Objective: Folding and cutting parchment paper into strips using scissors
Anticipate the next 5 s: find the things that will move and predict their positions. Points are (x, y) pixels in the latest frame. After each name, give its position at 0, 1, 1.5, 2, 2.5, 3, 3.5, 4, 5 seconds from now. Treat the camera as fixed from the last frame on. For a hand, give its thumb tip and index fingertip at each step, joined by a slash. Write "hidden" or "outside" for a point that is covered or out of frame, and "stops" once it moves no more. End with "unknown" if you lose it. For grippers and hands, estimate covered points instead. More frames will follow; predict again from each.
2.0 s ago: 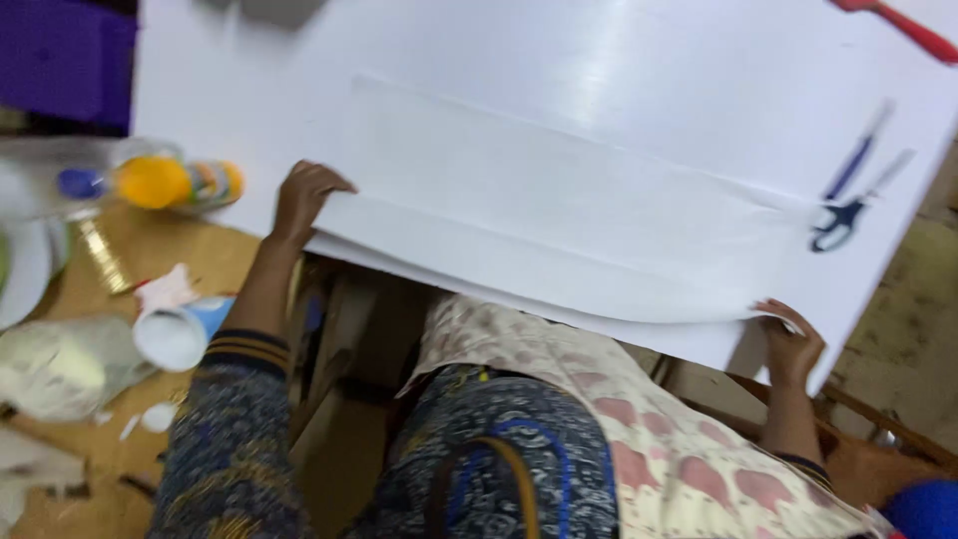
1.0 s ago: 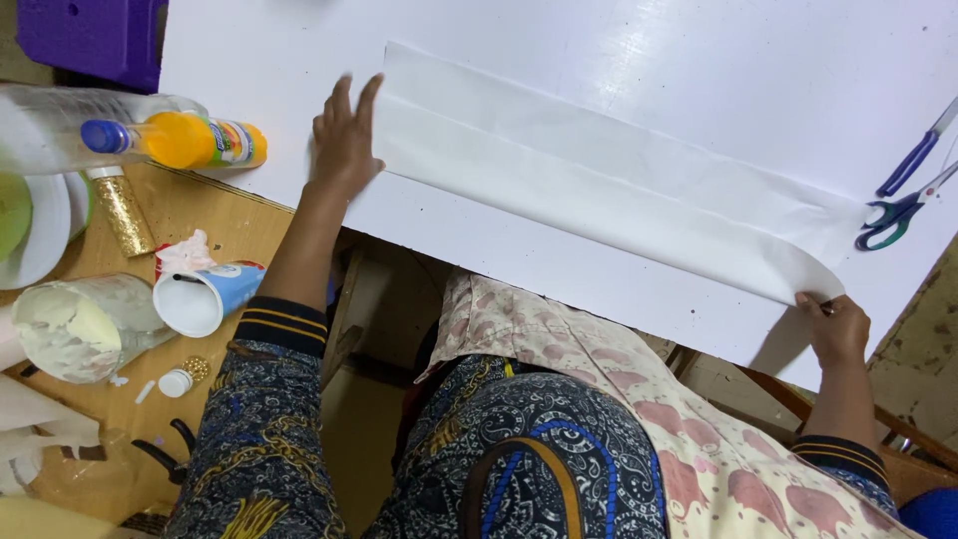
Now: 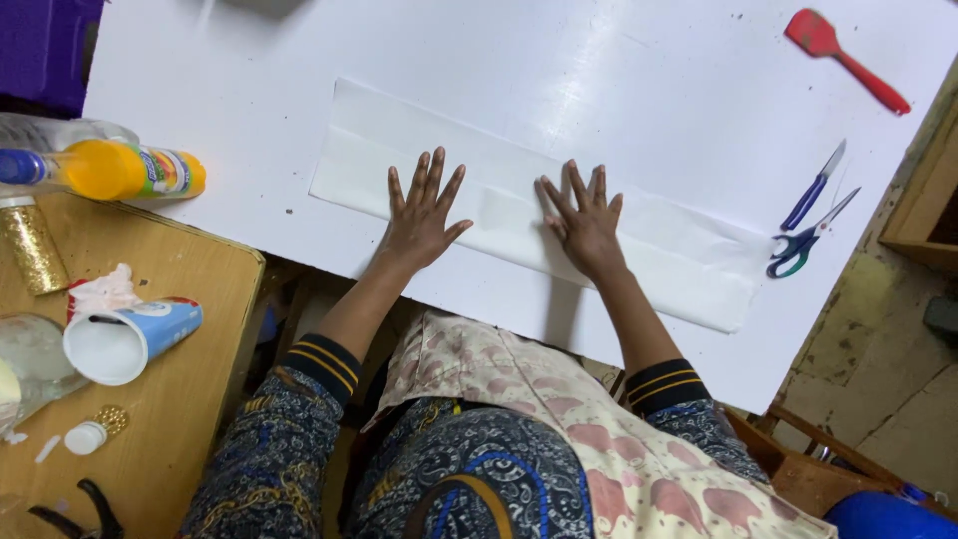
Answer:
long white parchment paper sheet: (536, 210) (537, 216) (536, 215) (541, 217) (543, 213) (549, 220) (536, 214) (540, 216) (559, 223)
left hand: (472, 223)/(462, 170) (461, 223)/(453, 172) (449, 221)/(440, 173) (419, 216)/(394, 166) (474, 226)/(477, 180) (396, 199)/(396, 156) (521, 244)/(531, 199) (534, 250)/(540, 200) (533, 254)/(550, 208)
right hand: (546, 221)/(543, 186) (538, 222)/(538, 184) (538, 221)/(537, 182) (534, 223)/(534, 184) (536, 223)/(534, 183) (536, 223)/(536, 183) (527, 225)/(530, 184) (531, 219)/(533, 180) (562, 227)/(574, 192)

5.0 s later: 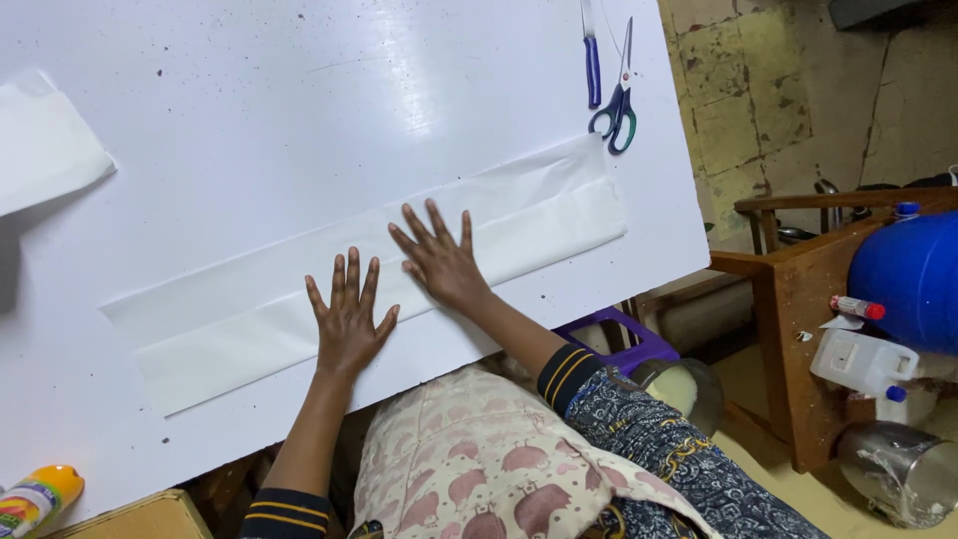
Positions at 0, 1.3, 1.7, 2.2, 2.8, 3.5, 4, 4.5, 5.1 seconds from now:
long white parchment paper sheet: (397, 264) (397, 268) (388, 267) (378, 274) (386, 273) (401, 261) stops
right hand: (399, 267)/(386, 228) (382, 284)/(361, 248) (387, 293)/(373, 250) (393, 280)/(379, 246) (411, 266)/(422, 238) (418, 266)/(424, 240) (379, 298)/(366, 248) (527, 249)/(542, 209) (399, 313)/(388, 263)

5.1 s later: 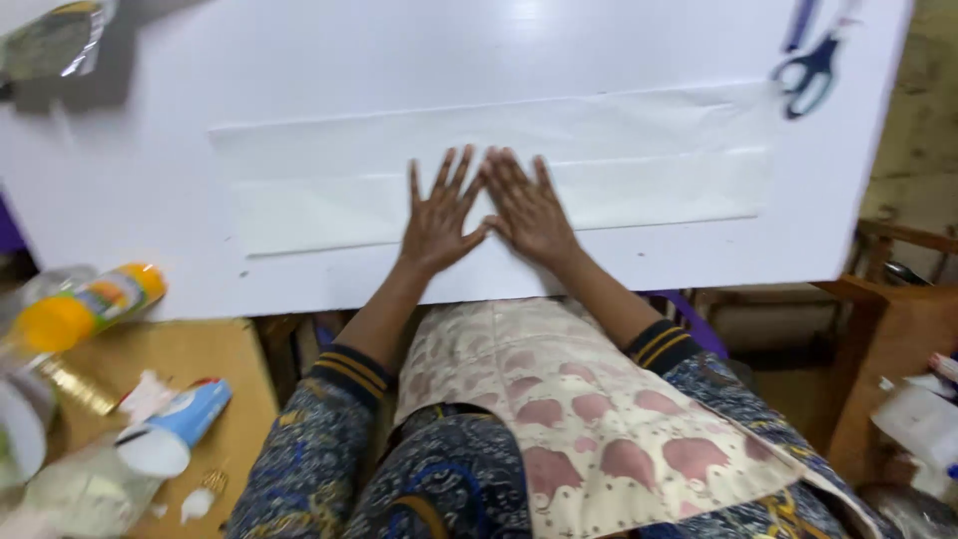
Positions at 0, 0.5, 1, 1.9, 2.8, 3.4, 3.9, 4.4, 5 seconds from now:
long white parchment paper sheet: (501, 171) (484, 164) (493, 174) (523, 158) (457, 190) (502, 185) (499, 160) (488, 162) (472, 162)
left hand: (490, 224)/(489, 166) (310, 201)/(283, 156) (326, 228)/(290, 180) (277, 210)/(285, 213) (223, 292)/(243, 249) (224, 261)/(242, 241) (242, 232)/(207, 244) (320, 208)/(294, 142) (464, 215)/(445, 166)
right hand: (483, 222)/(488, 165) (687, 179)/(711, 143) (802, 227)/(820, 208) (722, 188)/(745, 169) (743, 246)/(722, 211) (758, 248)/(716, 204) (728, 192)/(753, 194) (720, 195)/(748, 199) (699, 143)/(696, 102)

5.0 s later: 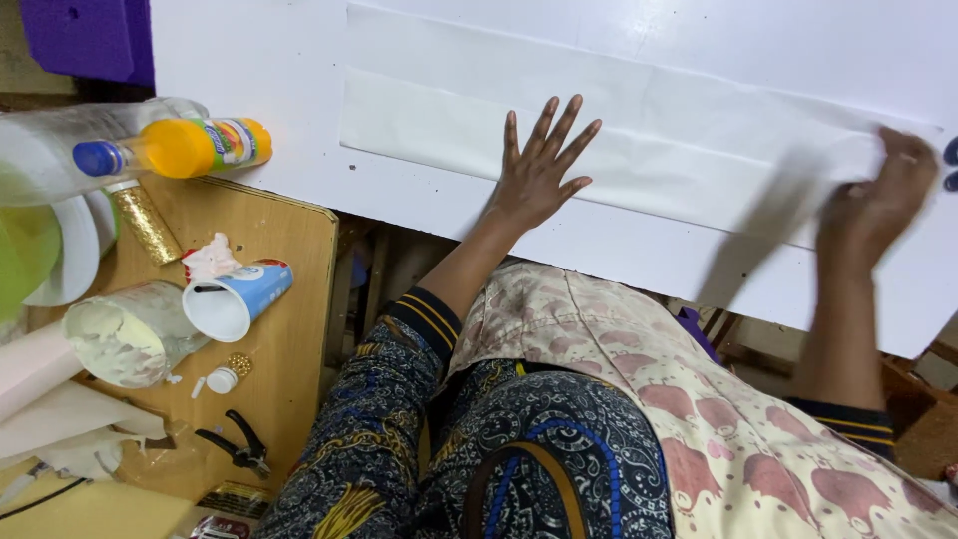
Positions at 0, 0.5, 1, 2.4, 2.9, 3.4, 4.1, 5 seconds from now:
long white parchment paper sheet: (614, 132) (618, 134) (616, 136) (589, 135) (599, 131) (596, 132) (611, 133) (591, 139)
left hand: (593, 182)/(599, 124) (593, 185)/(595, 129) (482, 159)/(459, 107) (583, 154)/(597, 124) (584, 151)/(607, 114) (575, 150)/(595, 110) (448, 146)/(433, 91) (326, 145)/(362, 104)
right hand: (857, 184)/(875, 140) (622, 158)/(621, 112) (626, 158)/(622, 114) (585, 167)/(596, 117) (852, 214)/(906, 189) (601, 171)/(603, 127) (728, 201)/(765, 166) (831, 265)/(852, 206)

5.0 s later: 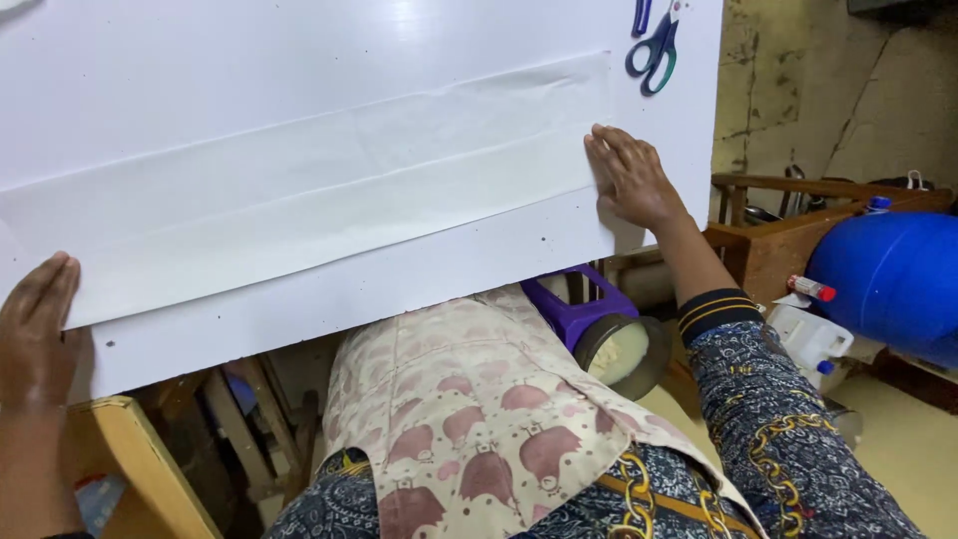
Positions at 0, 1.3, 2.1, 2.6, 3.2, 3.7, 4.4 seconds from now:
long white parchment paper sheet: (341, 183) (337, 191) (342, 196) (342, 196) (360, 177) (353, 165) (350, 154)
right hand: (605, 186)/(588, 135) (634, 172)/(597, 136) (638, 168)/(603, 142) (631, 164)/(604, 142) (643, 142)/(618, 122) (620, 116)/(625, 109) (632, 109)/(624, 101)

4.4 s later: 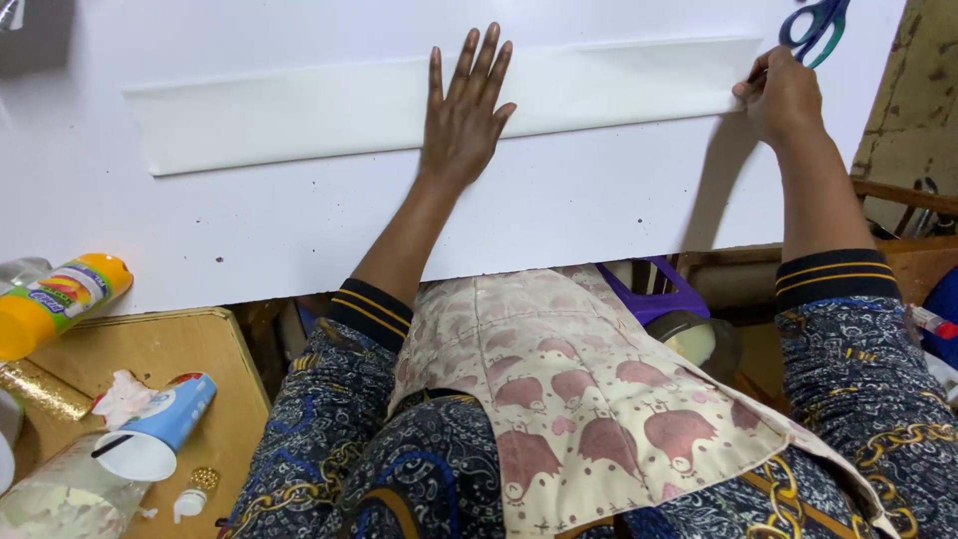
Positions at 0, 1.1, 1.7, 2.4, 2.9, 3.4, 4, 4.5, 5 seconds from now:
long white parchment paper sheet: (446, 105) (472, 123) (471, 142) (481, 132) (482, 129) (475, 142) (485, 133) (424, 145) (424, 151)
left hand: (515, 102)/(510, 42) (417, 160)/(432, 156) (454, 216)/(493, 194) (488, 234)/(484, 179) (237, 219)/(172, 190) (466, 189)/(452, 137) (211, 255)/(206, 187) (197, 237)/(199, 176) (188, 242)/(192, 185)
right hand: (764, 88)/(756, 77) (771, 130)/(779, 121) (511, 250)/(501, 212) (510, 245)/(496, 207) (505, 242)/(490, 207) (533, 237)/(528, 198) (709, 199)/(722, 141) (707, 182)/(698, 132) (725, 182)/(717, 125)

